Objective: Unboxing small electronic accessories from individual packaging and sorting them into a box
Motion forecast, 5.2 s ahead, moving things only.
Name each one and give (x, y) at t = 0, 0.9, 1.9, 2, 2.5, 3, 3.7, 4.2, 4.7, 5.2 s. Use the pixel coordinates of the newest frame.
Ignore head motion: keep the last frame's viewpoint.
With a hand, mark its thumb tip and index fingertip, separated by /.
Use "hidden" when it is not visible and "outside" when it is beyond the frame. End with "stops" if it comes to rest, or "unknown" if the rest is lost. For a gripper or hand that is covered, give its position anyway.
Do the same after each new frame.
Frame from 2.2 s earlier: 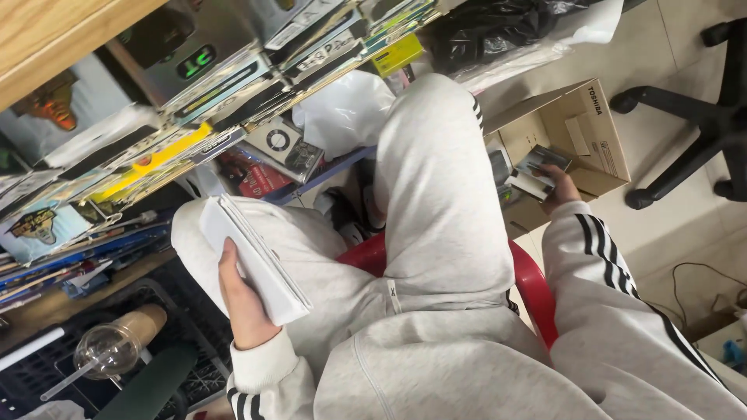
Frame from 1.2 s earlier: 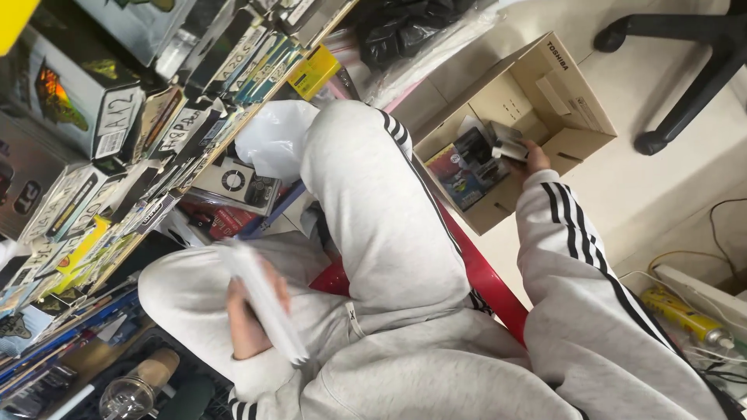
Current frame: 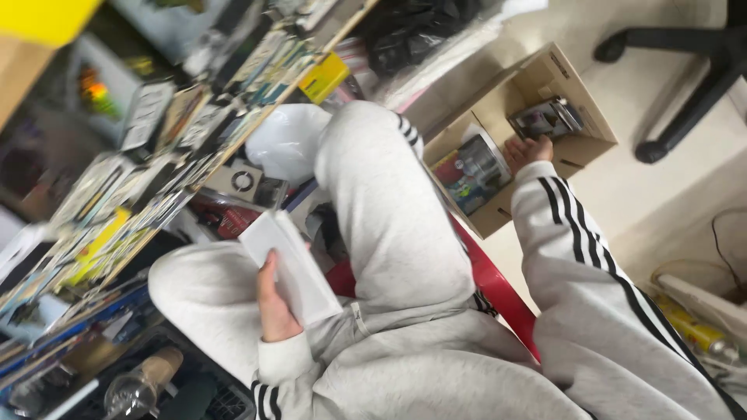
stack of white sleeves: (292, 268) (279, 301) (302, 298) (307, 297) (312, 299) (315, 307) (303, 305) stops
single white sleeve: hidden (287, 285) (291, 236) (290, 235) (295, 246) (301, 267) (270, 275) (242, 259) (237, 277) (247, 265)
black screen protector with gold logo: hidden hidden hidden hidden hidden (294, 203) (290, 186) (279, 217) (258, 260) (271, 254)
left hand: (274, 250)/(287, 245) (244, 296)/(237, 269) (249, 288)/(252, 268) (263, 281)/(268, 256) (292, 272)/(291, 254) (297, 282)/(300, 268) (267, 288)/(278, 266) (267, 287)/(288, 273) (259, 293)/(268, 271) (266, 286)/(272, 262)
right hand: (539, 135)/(526, 140) (265, 242)/(264, 230) (291, 176)/(286, 164) (290, 179)/(285, 165) (280, 192)/(287, 190) (288, 183)/(298, 185) (304, 166)/(307, 167) (280, 198)/(284, 186) (269, 293)/(242, 266) (264, 263)/(244, 220)

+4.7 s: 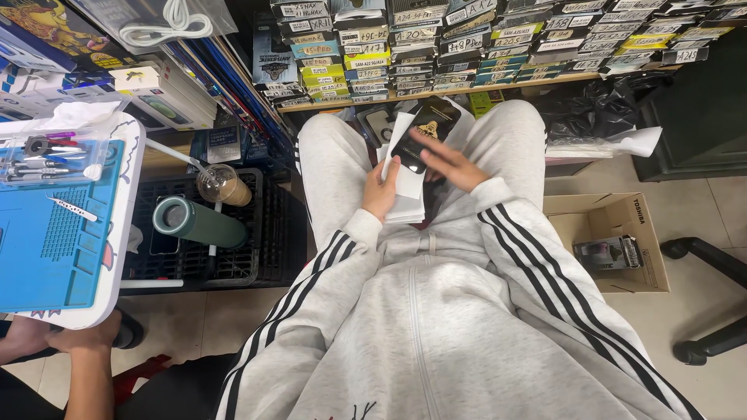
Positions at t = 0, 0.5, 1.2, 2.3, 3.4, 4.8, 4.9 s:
right hand: (421, 151)/(412, 131) (437, 130)/(442, 105) (417, 159)/(408, 137) (412, 166)/(400, 148) (438, 130)/(449, 103) (428, 140)/(428, 118) (412, 165)/(400, 148)

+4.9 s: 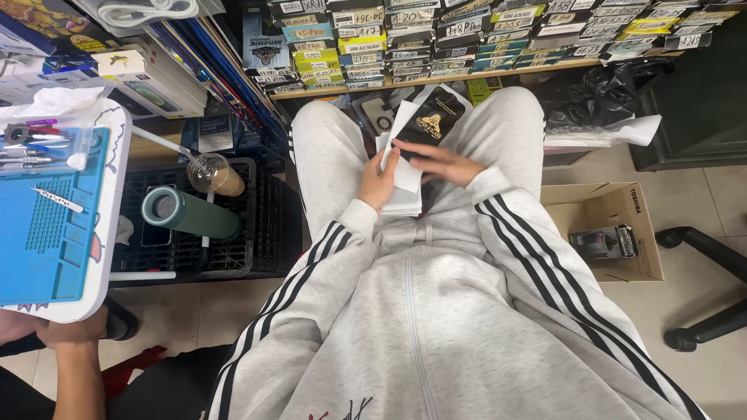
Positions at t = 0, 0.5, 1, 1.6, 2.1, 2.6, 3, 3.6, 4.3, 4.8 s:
single white sleeve: (398, 131) (398, 128) (398, 127) (393, 126) (390, 124) (381, 126) (399, 128) stops
black screen protector with gold logo: (428, 125) (427, 124) (425, 126) (420, 123) (418, 119) (409, 117) (426, 125) (430, 128) (432, 133) (429, 127)
left hand: (398, 150)/(402, 147) (400, 146)/(405, 146) (402, 146)/(404, 143) (396, 145)/(398, 141) (393, 143)/(394, 141) (386, 143)/(387, 141) (401, 145)/(403, 142) (405, 147)/(405, 144) (404, 149)/(408, 149) (400, 147)/(407, 150)
right hand: (410, 155)/(397, 137) (421, 136)/(420, 110) (437, 117)/(450, 88) (432, 121)/(439, 97) (429, 127)/(423, 117) (404, 165)/(391, 156) (437, 115)/(451, 86) (443, 105)/(457, 80) (441, 115)/(449, 89) (430, 122)/(432, 97)

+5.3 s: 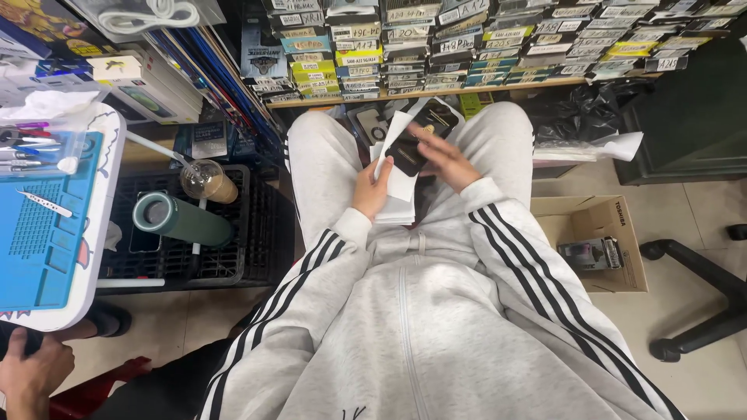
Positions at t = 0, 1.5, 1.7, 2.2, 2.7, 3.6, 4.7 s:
black screen protector with gold logo: (423, 136) (412, 128) (411, 127) (413, 128) (416, 136) (423, 139) (417, 134)
left hand: (394, 156)/(400, 156) (389, 150)/(388, 147) (388, 150)/(387, 147) (389, 151)/(386, 148) (391, 157)/(396, 154) (396, 158)/(400, 156) (390, 155)/(393, 153)
right hand: (418, 144)/(412, 126) (432, 131)/(424, 123) (427, 134)/(426, 115) (428, 133)/(419, 125) (402, 170)/(390, 151) (418, 142)/(412, 123) (405, 165)/(397, 138)

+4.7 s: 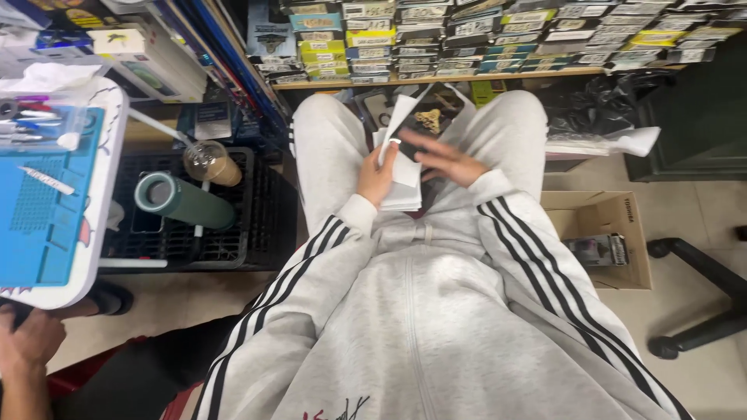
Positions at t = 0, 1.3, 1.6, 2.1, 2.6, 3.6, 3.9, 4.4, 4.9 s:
black screen protector with gold logo: (427, 121) (419, 113) (414, 108) (431, 123) stops
right hand: (414, 153)/(406, 125) (425, 132)/(425, 105) (414, 156)/(399, 148) (438, 117)/(457, 86) (441, 113)/(449, 87) (428, 133)/(435, 100) (417, 148)/(406, 130) (415, 153)/(404, 128) (437, 121)/(448, 92)

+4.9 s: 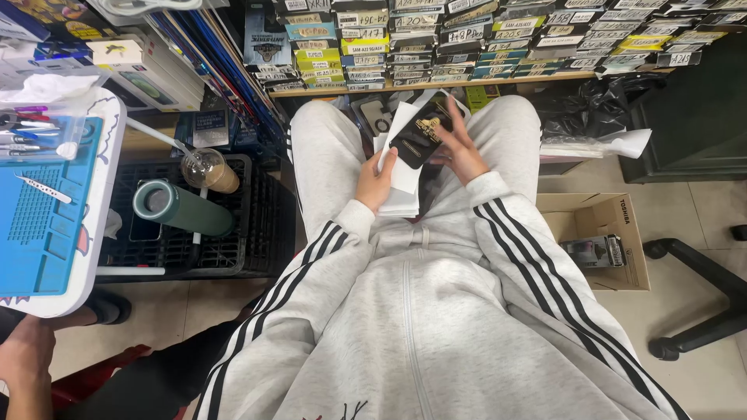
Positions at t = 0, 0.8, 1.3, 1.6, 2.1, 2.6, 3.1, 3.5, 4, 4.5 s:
black screen protector with gold logo: (425, 129) (419, 125) (417, 121) (421, 124) (413, 120) (428, 129) stops
left hand: (399, 148)/(403, 145) (394, 146)/(394, 143) (392, 144)/(391, 141) (395, 144)/(393, 141) (389, 144)/(386, 139) (401, 148)/(401, 142) (398, 147)/(399, 146) stops
right hand: (431, 126)/(442, 99) (427, 130)/(436, 102) (422, 139)/(410, 131) (440, 118)/(451, 95) (411, 163)/(398, 158) (429, 122)/(448, 90) (420, 137)/(416, 115) (413, 149)/(408, 124) (436, 123)/(445, 97) (410, 154)/(399, 137)

